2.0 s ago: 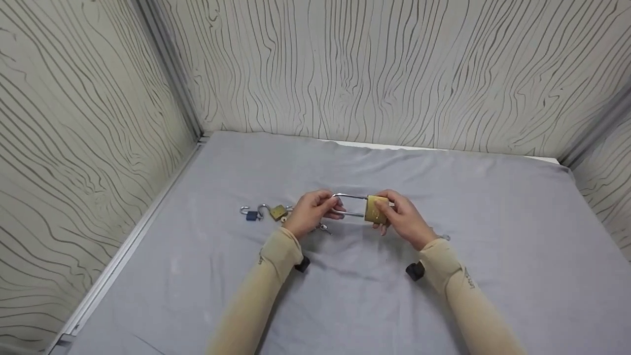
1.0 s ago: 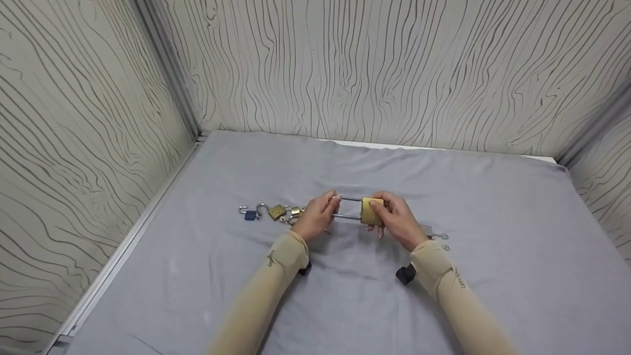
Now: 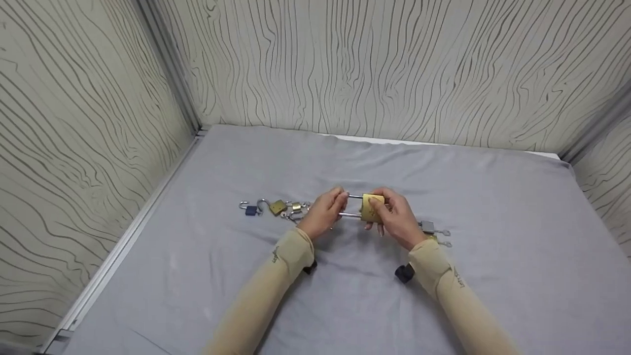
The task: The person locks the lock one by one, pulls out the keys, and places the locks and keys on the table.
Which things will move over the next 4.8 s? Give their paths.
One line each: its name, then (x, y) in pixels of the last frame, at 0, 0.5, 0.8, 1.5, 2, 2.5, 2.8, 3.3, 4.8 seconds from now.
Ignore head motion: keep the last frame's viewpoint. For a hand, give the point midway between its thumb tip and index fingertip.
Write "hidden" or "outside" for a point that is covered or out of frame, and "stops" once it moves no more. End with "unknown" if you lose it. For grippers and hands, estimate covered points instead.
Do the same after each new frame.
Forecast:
large long-shackle brass padlock: (369, 207) (373, 207) (375, 209) (375, 207) (374, 207) (375, 210) (382, 208) (376, 208) (379, 213)
large padlock key: hidden hidden hidden (394, 208) (393, 209) (394, 212) (404, 209) (435, 202) (443, 221)
right hand: (373, 208) (378, 207) (379, 208) (399, 214) (397, 220) (401, 223) (410, 221) (443, 212) (450, 227)

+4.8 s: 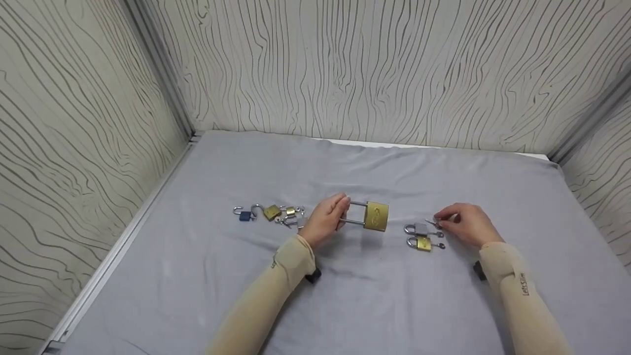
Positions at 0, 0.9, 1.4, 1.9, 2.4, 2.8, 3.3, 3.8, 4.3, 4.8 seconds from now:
large long-shackle brass padlock: (373, 216) (381, 213) (407, 204) (411, 206) stops
left hand: (355, 215) (365, 214) (386, 216) (393, 224) (395, 225) (395, 227) (394, 227) (380, 221) (314, 228) (312, 231)
right hand: (443, 229) (387, 223) (413, 213) (417, 216) (416, 221) (415, 222) (415, 223) (410, 218) (362, 212) (320, 233)

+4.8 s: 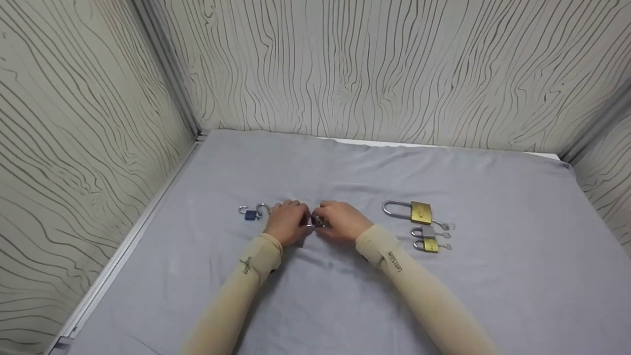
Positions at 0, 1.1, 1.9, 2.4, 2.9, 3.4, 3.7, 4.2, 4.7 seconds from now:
small silver padlock: (309, 225) (345, 214) (371, 219) (372, 223) stops
bunch of silver keys: (319, 222) (356, 217) (385, 219) (385, 224) (383, 225) (384, 222) (383, 228) stops
left hand: (317, 231) (342, 220) (362, 224) (370, 227) (383, 232) stops
right hand: (325, 233) (355, 224) (383, 230) (385, 233) (383, 234) (389, 231) (390, 234) stops

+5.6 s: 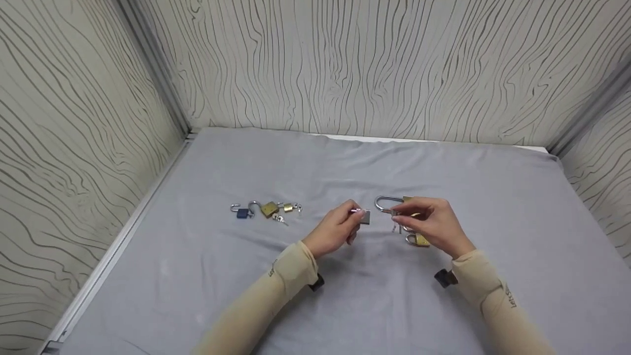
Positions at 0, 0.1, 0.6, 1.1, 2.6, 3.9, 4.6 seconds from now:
right hand: (400, 224) (401, 222) (403, 225) (398, 228) (373, 228) (385, 230) (385, 231)

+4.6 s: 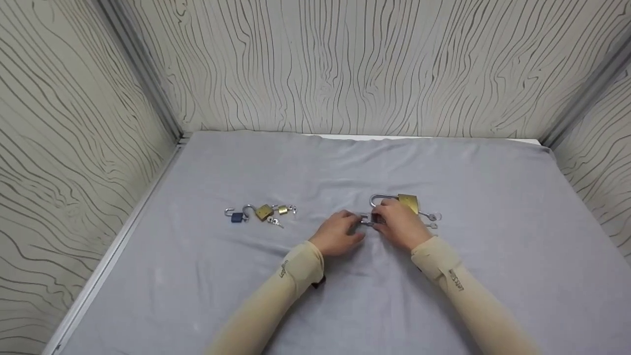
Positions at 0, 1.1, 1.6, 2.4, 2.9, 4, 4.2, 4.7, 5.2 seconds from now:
tiny brass padlock: (282, 209) (283, 210) (288, 201) (348, 207) (361, 215) (363, 217) (362, 218) (359, 219) (340, 212)
tiny padlock key: (292, 209) (291, 210) (295, 197) (359, 205) hidden hidden hidden (369, 219) (371, 208)
left hand: (370, 235) (293, 219) (295, 209) (354, 213) (361, 226) (370, 226) (371, 226) (366, 226) (350, 220)
right hand: (380, 229) (331, 212) (318, 213) (357, 216) (373, 224) (374, 224) (375, 225) (378, 225) (377, 216)

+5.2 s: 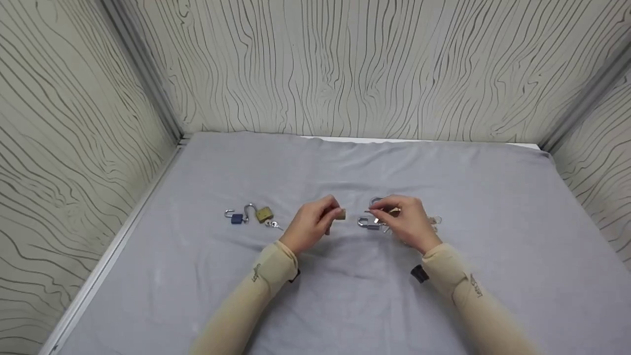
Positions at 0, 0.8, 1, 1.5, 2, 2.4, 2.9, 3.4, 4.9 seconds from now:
tiny padlock key: (371, 211) (351, 219) (356, 222) hidden hidden hidden hidden hidden hidden
medium brass padlock with keys: (264, 214) (264, 214) (264, 214) (264, 214) (264, 214) (264, 214) (264, 214) hidden (340, 206)
left hand: (350, 222) (348, 224) (347, 223) (348, 219) (341, 223) (341, 230) (339, 227) (286, 216) (349, 207)
right hand: (377, 219) (358, 225) (359, 217) (346, 222) (346, 223) (347, 227) (345, 224) (318, 217) (349, 219)

